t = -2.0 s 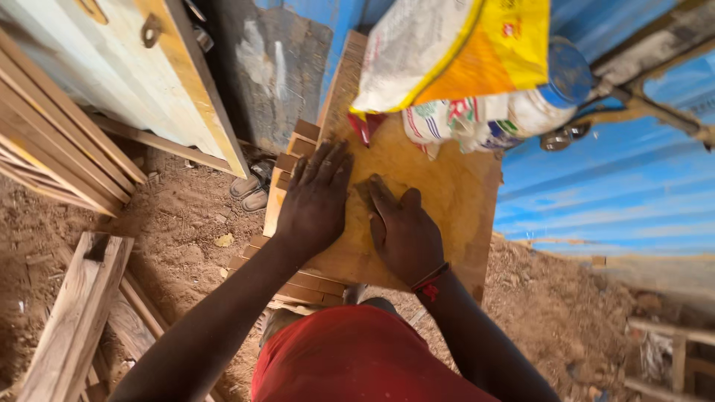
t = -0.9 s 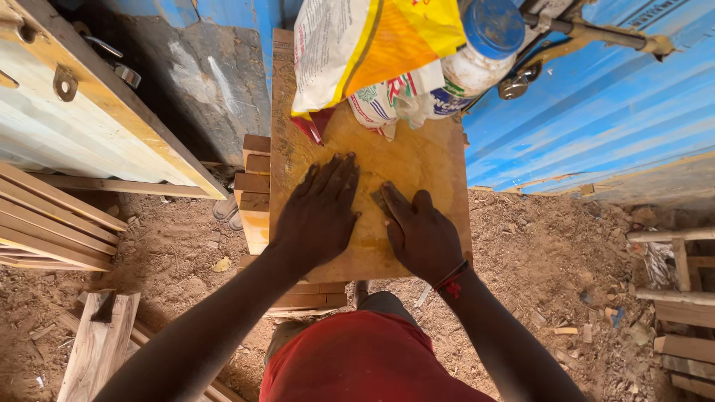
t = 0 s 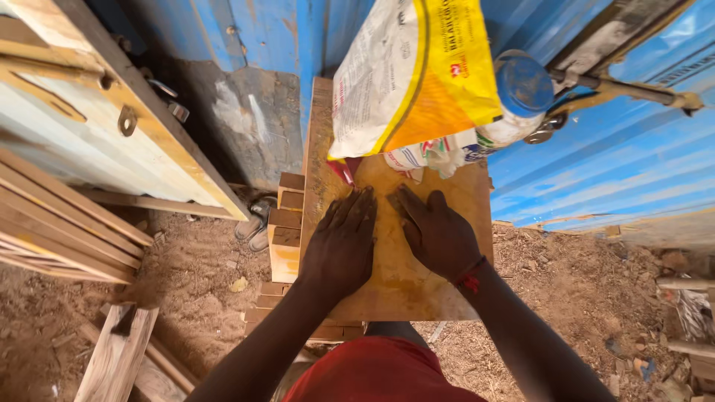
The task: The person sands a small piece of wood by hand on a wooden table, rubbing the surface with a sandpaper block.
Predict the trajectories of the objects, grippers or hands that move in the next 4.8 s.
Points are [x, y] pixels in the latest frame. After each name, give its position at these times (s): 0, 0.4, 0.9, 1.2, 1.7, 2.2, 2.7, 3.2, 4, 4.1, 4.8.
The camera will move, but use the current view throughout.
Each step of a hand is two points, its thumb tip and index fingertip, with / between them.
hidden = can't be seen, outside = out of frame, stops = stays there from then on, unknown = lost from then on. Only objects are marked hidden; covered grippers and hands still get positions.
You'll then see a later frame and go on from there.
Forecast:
flat dark metal scraper blade: [406, 213] [396, 230] [401, 227] [406, 231] [429, 239] [441, 266] stops
left hand: [371, 237]/[371, 198] [362, 223]/[366, 188] [361, 227]/[368, 191] [360, 229]/[368, 192] [375, 220]/[380, 194] [385, 198]/[386, 196] [377, 184]/[381, 174] [368, 182]/[381, 175] [363, 176]/[377, 169] [367, 185]/[380, 172] [375, 314]/[378, 259]
right hand: [404, 224]/[401, 188] [398, 248]/[396, 210] [403, 243]/[395, 204] [409, 244]/[396, 207] [421, 245]/[416, 207] [420, 240]/[415, 216] [393, 207]/[395, 191] [390, 190]/[394, 188] [396, 192]/[396, 182] [396, 184]/[397, 175] [388, 191]/[393, 185]

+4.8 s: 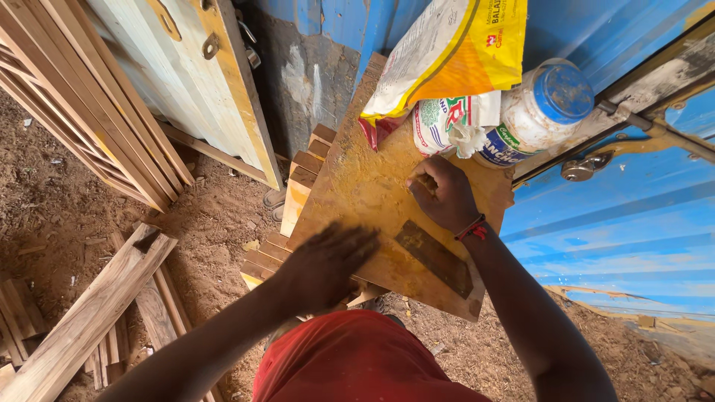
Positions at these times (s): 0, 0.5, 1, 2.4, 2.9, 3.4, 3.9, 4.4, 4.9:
flat dark metal scraper blade: [433, 258] [429, 253] [413, 242] [386, 203] [387, 213] [391, 212] [398, 256] stops
left hand: [358, 291]/[378, 238] [358, 209]/[372, 172] [362, 208]/[375, 176] [360, 206]/[369, 171] [358, 206]/[366, 175] [356, 205]/[366, 174] [370, 196]/[373, 174] [371, 184]/[375, 170] [377, 187]/[380, 175]
right hand: [409, 184]/[415, 180] [428, 274]/[441, 242] [430, 230]/[426, 218] [384, 215]/[381, 179] [380, 217]/[380, 186] [387, 217]/[380, 183] [407, 216]/[399, 196] [400, 186]/[402, 179] [400, 180]/[403, 171]

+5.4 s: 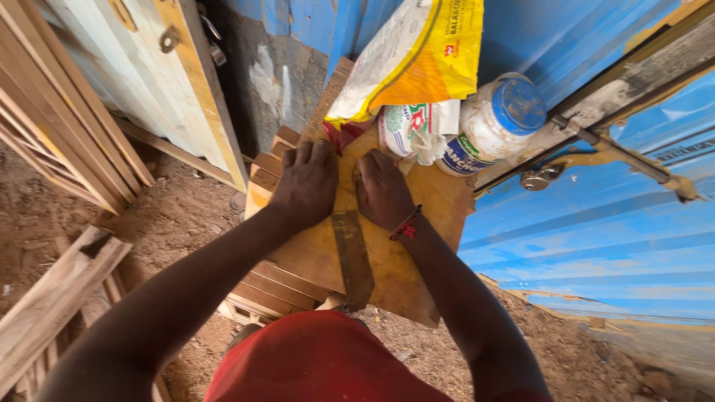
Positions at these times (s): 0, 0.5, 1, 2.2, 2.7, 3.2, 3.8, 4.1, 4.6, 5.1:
left hand: [328, 182]/[330, 160] [338, 188]/[342, 170] [333, 180]/[336, 164] [355, 180]/[360, 174] [350, 180]/[358, 170] [341, 162]/[349, 153] [294, 182]/[302, 169] [294, 182]/[302, 168] [297, 181]/[304, 170] [315, 196]/[312, 159]
right hand: [361, 179]/[362, 169] [368, 170]/[369, 165] [360, 181]/[362, 176] [375, 169]/[377, 166] [379, 162]/[376, 164] [365, 174]/[364, 165] [345, 182]/[339, 177] [346, 180]/[344, 176] [354, 182]/[355, 177] [352, 162]/[355, 159]

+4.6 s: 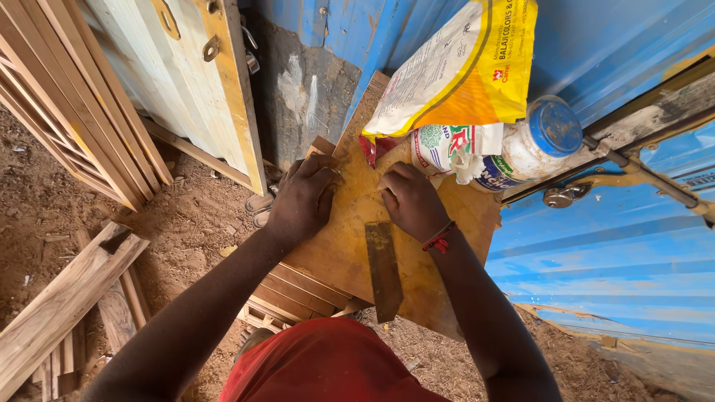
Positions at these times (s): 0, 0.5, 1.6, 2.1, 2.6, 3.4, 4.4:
flat dark metal scraper blade: [383, 270] [383, 270] [397, 262] hidden hidden [363, 231] [356, 232]
left hand: [330, 188]/[337, 179] [346, 204]/[345, 169] [363, 266]/[376, 232] [329, 203]/[336, 182] [393, 240]/[401, 222] [363, 248]/[388, 225] [382, 248]/[394, 238]
right hand: [383, 193]/[385, 188] [383, 173]/[386, 171] [406, 256]/[417, 251] [437, 271]/[440, 258] [474, 275]/[474, 271] [441, 282]/[461, 255] [419, 286]/[440, 252]

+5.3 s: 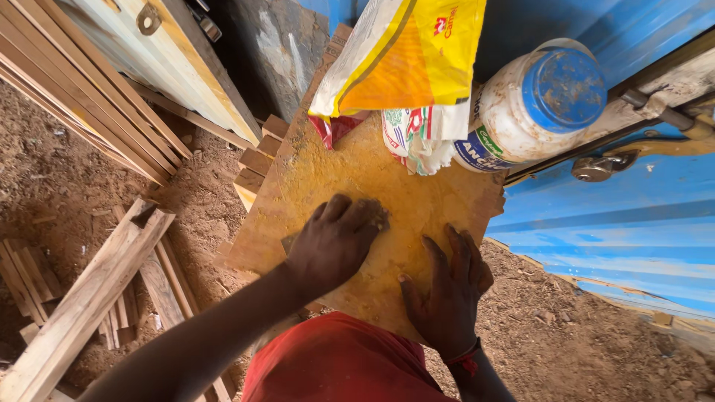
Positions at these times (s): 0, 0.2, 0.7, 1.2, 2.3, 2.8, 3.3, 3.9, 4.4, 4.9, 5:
flat dark metal scraper blade: [333, 231] [319, 234] [345, 224] [363, 180] [318, 218] [319, 218] [317, 212] [316, 219] [313, 212] [315, 206] [315, 204]
left hand: [368, 240]/[377, 225] [365, 244]/[368, 223] [365, 237]/[367, 222] [384, 195]/[390, 176] [358, 234]/[365, 215] [359, 228]/[374, 200] [360, 227]/[377, 197] [362, 226]/[366, 215] [362, 235]/[359, 227] [366, 230]/[365, 222] [368, 226]/[369, 217]
right hand: [403, 276]/[429, 238] [404, 278]/[428, 239] [405, 281]/[429, 241] [400, 280]/[423, 239] [410, 283]/[430, 247] [409, 280]/[428, 242] [409, 279]/[428, 241] [406, 276]/[426, 237] [389, 214]/[388, 195] stops

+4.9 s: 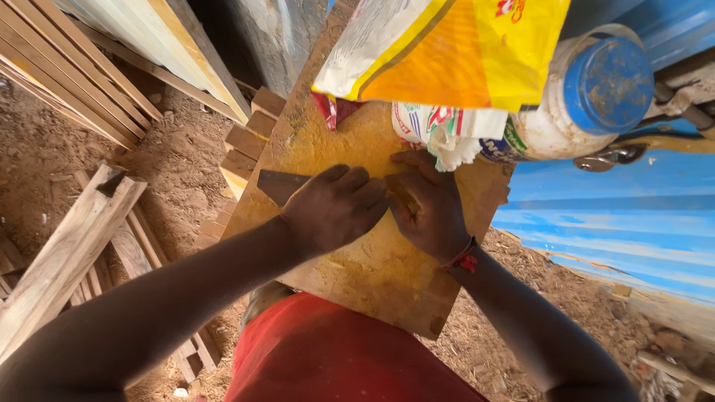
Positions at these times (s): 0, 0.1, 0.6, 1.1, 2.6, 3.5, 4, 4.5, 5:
flat dark metal scraper blade: [313, 189] [314, 186] [319, 180] [302, 172] [251, 166] [303, 219] [238, 249] [356, 242] [416, 250]
left hand: [369, 216]/[368, 207] [372, 212]/[373, 202] [374, 195]/[377, 189] [363, 174]/[372, 166] [326, 156]/[329, 145] [327, 276]/[346, 261] [230, 261]/[242, 251] [361, 248]/[362, 214] [368, 214]/[384, 184]
right hand: [392, 197]/[394, 180] [392, 195]/[393, 177] [400, 188]/[401, 170] [398, 189]/[396, 175] [452, 256]/[484, 219] [401, 279]/[445, 212] [327, 280]/[337, 202] [364, 285]/[361, 245] [408, 259]/[414, 213]

